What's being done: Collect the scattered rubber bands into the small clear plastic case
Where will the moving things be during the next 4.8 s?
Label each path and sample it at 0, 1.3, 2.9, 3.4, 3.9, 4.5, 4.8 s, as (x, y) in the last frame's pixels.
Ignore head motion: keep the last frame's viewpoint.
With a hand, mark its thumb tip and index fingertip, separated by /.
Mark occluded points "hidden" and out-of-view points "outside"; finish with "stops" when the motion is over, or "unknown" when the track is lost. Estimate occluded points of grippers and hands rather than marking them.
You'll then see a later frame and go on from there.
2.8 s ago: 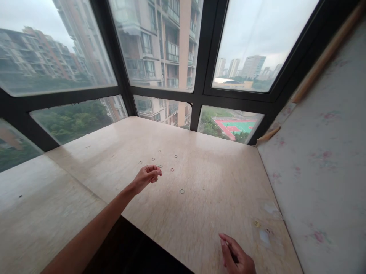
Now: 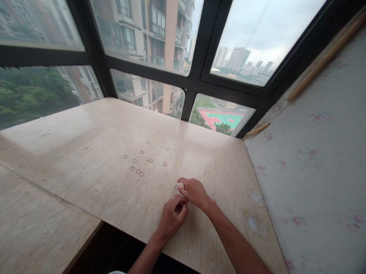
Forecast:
green rubber band: (177, 187) (249, 216) hidden hidden hidden hidden hidden
green rubber band: (126, 156) (126, 156) (126, 158) (126, 162) (163, 164) (253, 217) (256, 218)
left hand: (185, 204)/(187, 206) (188, 202)/(188, 203) (124, 159)/(125, 159) (125, 163)/(123, 164) (163, 165)/(161, 165) (254, 217)/(253, 218) (255, 218)/(259, 220)
right hand: (179, 187)/(178, 182) (251, 217)/(252, 221) unknown

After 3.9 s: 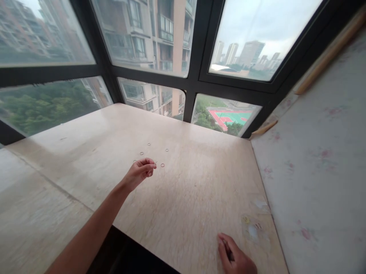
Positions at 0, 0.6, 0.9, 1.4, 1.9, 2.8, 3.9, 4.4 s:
green rubber band: (156, 165) (251, 226) (257, 228) hidden hidden hidden hidden hidden
green rubber band: (147, 160) (147, 160) (147, 160) (147, 160) (147, 160) (145, 160) (237, 210) (257, 231)
left hand: (155, 166)/(153, 166) (249, 226)/(249, 227) (253, 227)/(258, 230) (197, 202)/(200, 204) (174, 203)/(177, 203) (172, 201)/(173, 206) (173, 202)/(176, 202) (175, 203)/(176, 201)
right hand: (220, 241)/(218, 236) (225, 242)/(219, 236) (226, 244)/(219, 238) (225, 242)/(218, 238) (185, 195)/(183, 192) (144, 163)/(148, 162) (237, 209)/(239, 211) (259, 232)/(258, 235)

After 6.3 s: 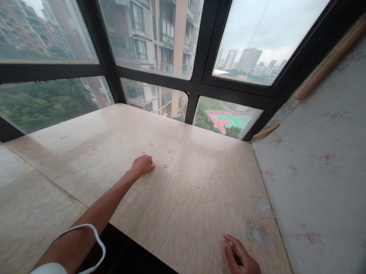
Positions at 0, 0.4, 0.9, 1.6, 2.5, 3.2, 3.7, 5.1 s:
dark green rubber band: (154, 164) (158, 164) (186, 176) (259, 233) hidden hidden hidden hidden
dark green rubber band: (169, 151) (169, 151) (169, 151) (169, 151) (169, 151) (169, 151) (170, 154) (253, 229)
left hand: (152, 164)/(150, 166) (159, 166)/(157, 168) (187, 175)/(183, 176) (255, 235)/(258, 238) (179, 196)/(182, 196) (163, 193)/(167, 193) (164, 193)/(167, 192) (167, 193)/(167, 191)

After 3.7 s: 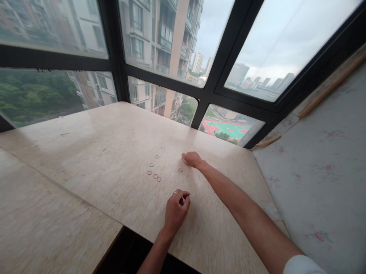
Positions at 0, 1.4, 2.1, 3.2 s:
dark green rubber band: (182, 158) (274, 230) (279, 238) (277, 235)
right hand: (183, 162)/(184, 158) (276, 228)/(276, 238) (282, 240)/(281, 242) (282, 238)/(277, 234)

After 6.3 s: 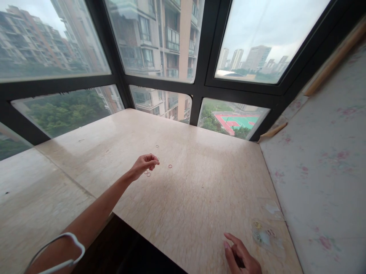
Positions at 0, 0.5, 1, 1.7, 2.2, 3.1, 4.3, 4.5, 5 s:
dark green rubber band: (158, 162) (187, 172) (242, 204) (270, 234) hidden hidden hidden hidden hidden
red rubber band: (170, 166) (170, 166) (170, 166) (170, 166) (170, 166) (170, 166) (172, 170) (173, 172) (180, 179)
left hand: (159, 162)/(157, 163) (185, 172)/(185, 171) (239, 202)/(237, 203) (262, 233)/(267, 232) (200, 199)/(203, 201) (158, 189)/(161, 191) (157, 188)/(161, 189) stops
right hand: (225, 247)/(223, 236) (226, 245)/(223, 236) (228, 241)/(223, 233) (230, 241)/(224, 242) (229, 243)/(223, 236) (173, 192)/(173, 186) (171, 171)/(174, 172) (172, 172)/(172, 174) (177, 179)/(180, 180)

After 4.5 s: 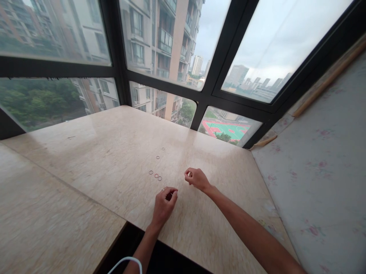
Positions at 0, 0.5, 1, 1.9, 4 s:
red rubber band: (186, 176) (201, 182) (236, 208) hidden hidden
dark rubber band: (160, 179) (160, 179) (160, 179) (160, 179) (185, 176)
left hand: (176, 191)/(179, 192) (176, 191)/(177, 192) (178, 192)/(176, 191) (180, 194)/(178, 192) (189, 177)/(185, 178)
right hand: (186, 175)/(185, 177) (202, 182)/(201, 183) (241, 208)/(236, 210) (289, 238)/(282, 234) (250, 243)/(244, 236)

